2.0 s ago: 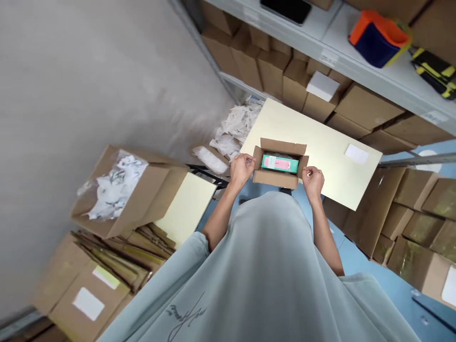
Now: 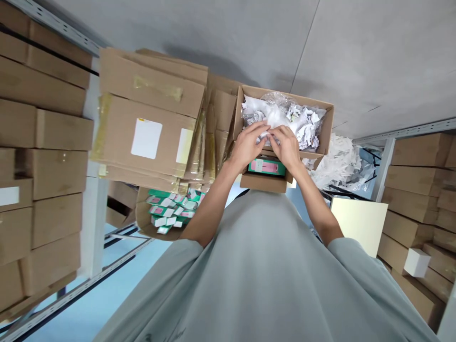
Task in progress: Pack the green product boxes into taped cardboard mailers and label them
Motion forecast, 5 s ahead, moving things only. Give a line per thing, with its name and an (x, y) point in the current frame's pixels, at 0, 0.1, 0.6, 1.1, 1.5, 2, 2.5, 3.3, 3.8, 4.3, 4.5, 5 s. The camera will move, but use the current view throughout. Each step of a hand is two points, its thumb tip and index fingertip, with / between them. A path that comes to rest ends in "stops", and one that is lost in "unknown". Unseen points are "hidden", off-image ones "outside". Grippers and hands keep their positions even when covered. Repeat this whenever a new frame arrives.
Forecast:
small crumpled white padding: (266, 134) (264, 141) (266, 168) stops
large white wrapping sheet: hidden hidden hidden hidden (277, 115) (279, 113) (277, 113) (246, 106) (204, 103) (237, 136) (250, 132) (270, 179)
left hand: (267, 137)/(271, 127) (262, 142)/(270, 137) (261, 166)/(265, 163) (257, 168)/(264, 166) (264, 142)/(268, 136) (265, 141)/(266, 132) (277, 140)/(273, 126) (229, 133)/(229, 130) (190, 129)/(189, 129) (216, 137)/(219, 139) (213, 145)/(217, 141) (278, 167)/(274, 170)
right hand: (269, 134)/(264, 133) (268, 142)/(262, 138) (275, 170)/(268, 168) (277, 155)/(273, 153) (280, 115)/(278, 113) (281, 120)/(279, 122) (279, 127)/(274, 125) (257, 140)/(259, 128) (255, 144)/(272, 116) (270, 149)/(268, 147) (299, 159)/(295, 155) (282, 182)/(281, 165)

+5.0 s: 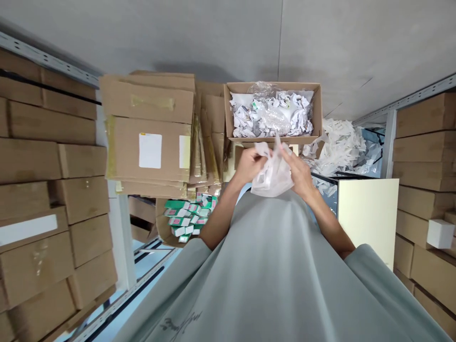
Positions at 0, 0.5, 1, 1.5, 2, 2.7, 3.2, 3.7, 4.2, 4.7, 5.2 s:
small cardboard mailer box: (246, 152) (246, 152) (246, 152) (266, 165) (289, 187) (369, 248) (385, 251) (393, 248) (398, 251) (389, 245) (413, 259)
green product box: hidden hidden hidden (275, 160) (297, 187) (363, 248) (377, 249) hidden hidden hidden hidden
small crumpled white padding: (261, 161) (261, 161) (261, 161) (263, 162) (285, 183) (374, 247) (401, 254) (401, 254) hidden hidden hidden
large white wrapping sheet: (273, 173) (305, 158) (318, 128) (315, 144) stops
left hand: (272, 153)/(269, 156) (325, 157)/(324, 154) (308, 155)/(308, 149) (240, 165)/(235, 159) (265, 178)/(266, 178) (357, 221)/(355, 220) (369, 234)/(372, 228) (374, 225)/(385, 220) (382, 227)/(383, 227) (377, 222)/(376, 222) (400, 231)/(399, 233)
right hand: (279, 168)/(275, 150) (311, 174)/(322, 160) (333, 152)/(341, 140) (288, 166)/(292, 169) (311, 200)/(309, 206) (366, 263)/(357, 262) (372, 257)/(374, 254) (375, 255)/(380, 254) (378, 257)/(390, 262) (371, 253)/(371, 248) (399, 260)/(398, 255)

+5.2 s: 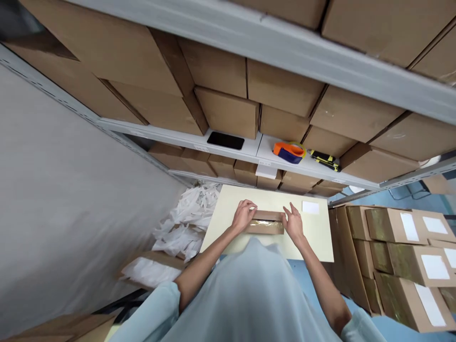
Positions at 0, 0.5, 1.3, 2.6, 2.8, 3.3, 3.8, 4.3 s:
orange and blue tape dispenser: (289, 152) (287, 152) (267, 211) (277, 235) (277, 236) (276, 240) (272, 223) (267, 221)
left hand: (255, 208)/(258, 208) (281, 165)/(285, 165) (256, 225)/(257, 223) (253, 246)/(255, 241) (254, 244)/(255, 239) (243, 243)/(246, 243) (247, 222)/(246, 224) (246, 221)/(244, 222)
right hand: (283, 213)/(283, 207) (290, 160)/(292, 153) (258, 220)/(261, 215) (275, 250)/(271, 245) (277, 250)/(273, 246) (277, 258)/(278, 249) (272, 231)/(278, 228) (266, 228)/(272, 226)

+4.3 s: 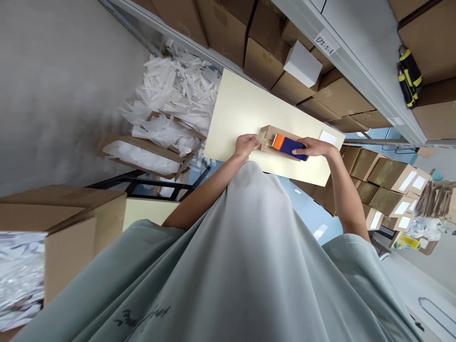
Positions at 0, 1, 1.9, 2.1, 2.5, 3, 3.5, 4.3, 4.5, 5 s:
orange and blue tape dispenser: (291, 146) (291, 147) (334, 158) (326, 158) (312, 157) (312, 162) (386, 68) (375, 45) stops
left hand: (261, 137)/(257, 137) (281, 160)/(277, 124) (280, 149)/(271, 124) (281, 148)/(270, 124) (281, 150)/(271, 124) (285, 159)/(280, 130) (353, 119)/(385, 87) (264, 141)/(258, 132) (280, 141)/(268, 135) (270, 139)/(266, 133)
right hand: (290, 154)/(292, 152) (290, 154)/(292, 153) (335, 164)/(332, 166) (324, 165)/(326, 165) (310, 162)/(311, 161) (312, 166)/(310, 165) (377, 88)/(376, 77) (297, 147)/(307, 140) (288, 145)/(303, 143) (304, 150)/(303, 147)

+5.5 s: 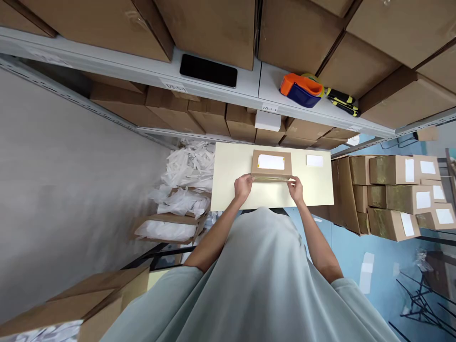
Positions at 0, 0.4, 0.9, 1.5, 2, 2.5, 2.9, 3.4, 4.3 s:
orange and blue tape dispenser: (301, 90) (301, 90) (300, 88) (302, 180) (307, 195) (326, 196) (332, 197) (332, 199) (305, 186)
left hand: (251, 178)/(255, 174) (253, 161)/(251, 150) (304, 118)/(304, 102) (301, 194)/(298, 190) (307, 205)/(297, 196) (331, 214)/(330, 207) (334, 215)/(341, 212) (338, 220)/(336, 216) (275, 192)/(272, 195)
right hand: (290, 182)/(289, 177) (302, 155)/(303, 146) (304, 101)/(304, 86) (305, 192)/(295, 185) (312, 208)/(304, 200) (330, 205)/(328, 205) (335, 204)/(336, 207) (336, 205)/(334, 209) (306, 194)/(308, 190)

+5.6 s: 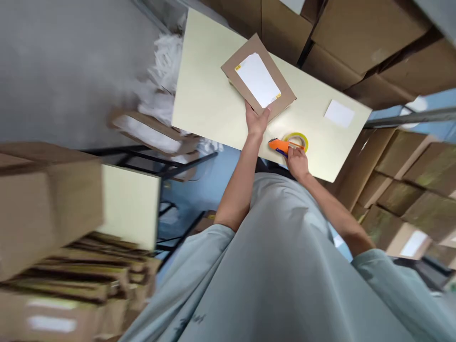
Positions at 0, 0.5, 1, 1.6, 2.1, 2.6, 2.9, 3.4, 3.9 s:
small cardboard mailer box: (258, 81) (261, 91) (265, 92) (255, 112) (259, 113) (261, 116) (262, 119) (249, 126) (248, 128)
orange and blue tape dispenser: (288, 146) (305, 159) (313, 110) (263, 143) (286, 159) (304, 127) (293, 131) (274, 153) (295, 131)
left hand: (274, 98)/(259, 90) (265, 107)/(246, 93) (267, 111)/(249, 95) (250, 99)/(244, 89) (259, 104)/(247, 87) (260, 108)/(250, 90) (267, 112)/(262, 96) (267, 144)/(267, 132) (268, 149)/(267, 132)
right hand: (287, 155)/(289, 150) (300, 165)/(303, 163) (308, 112)/(312, 123) (266, 153)/(263, 147) (286, 168)/(285, 160) (301, 136)/(301, 130) (296, 141)/(290, 137) (277, 161)/(271, 154) (300, 140)/(297, 136)

